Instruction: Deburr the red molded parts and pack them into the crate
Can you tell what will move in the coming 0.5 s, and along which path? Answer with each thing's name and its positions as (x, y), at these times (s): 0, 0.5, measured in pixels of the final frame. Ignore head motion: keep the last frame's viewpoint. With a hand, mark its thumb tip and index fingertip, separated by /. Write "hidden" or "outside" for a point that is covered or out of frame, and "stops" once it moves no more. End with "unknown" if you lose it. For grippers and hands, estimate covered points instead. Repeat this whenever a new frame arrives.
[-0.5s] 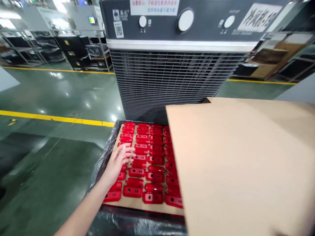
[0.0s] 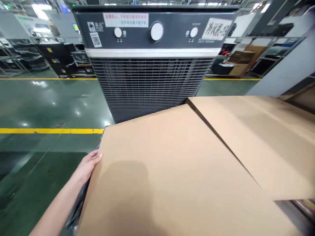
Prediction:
brown cardboard sheet: (167, 180) (139, 167)
left hand: (105, 155)/(103, 151) (104, 147)/(102, 151)

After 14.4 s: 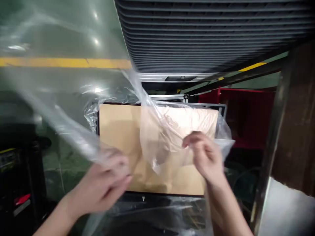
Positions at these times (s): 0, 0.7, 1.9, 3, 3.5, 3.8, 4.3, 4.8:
clear plastic liner bag: (148, 138) (149, 146) (154, 153) (160, 154) (156, 155) (155, 152) (153, 146) (152, 150)
left hand: (124, 175)/(124, 182) (141, 136)/(149, 121) (142, 140)/(149, 135) (161, 139)/(155, 145) unknown
right hand: (197, 144)/(185, 151) (149, 167)/(158, 174) (154, 174)/(157, 173) (173, 158)/(169, 161) (151, 147)/(145, 152) (148, 145)/(146, 149) (153, 131)/(150, 134) (144, 156)/(142, 153)

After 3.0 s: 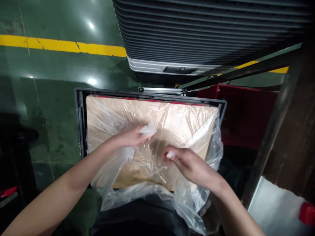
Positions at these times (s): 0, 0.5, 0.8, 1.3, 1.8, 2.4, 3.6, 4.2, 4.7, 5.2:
clear plastic liner bag: (153, 151) (147, 153) (146, 149) (145, 143) (144, 147) (144, 144) stops
right hand: (166, 156)/(162, 159) (142, 144)/(134, 149) (139, 142)/(137, 146) (145, 126)/(141, 129) (134, 153)/(133, 150) (148, 129)/(149, 128) (166, 141)/(170, 127) (148, 155)/(147, 146) (149, 130)/(151, 124) (145, 139)/(150, 149)

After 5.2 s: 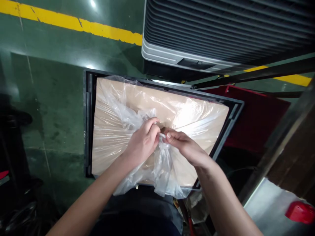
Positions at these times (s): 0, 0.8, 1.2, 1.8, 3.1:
clear plastic liner bag: (159, 136) (157, 136) (157, 132) (161, 137) (153, 146)
left hand: (155, 134)/(158, 133) (144, 154)/(142, 155) (164, 170)/(163, 172) (183, 101)/(173, 114) (210, 121)/(212, 122)
right hand: (162, 133)/(166, 144) (171, 122)/(169, 122) (172, 105)/(172, 106) (158, 121)/(169, 107) (164, 182)/(174, 169)

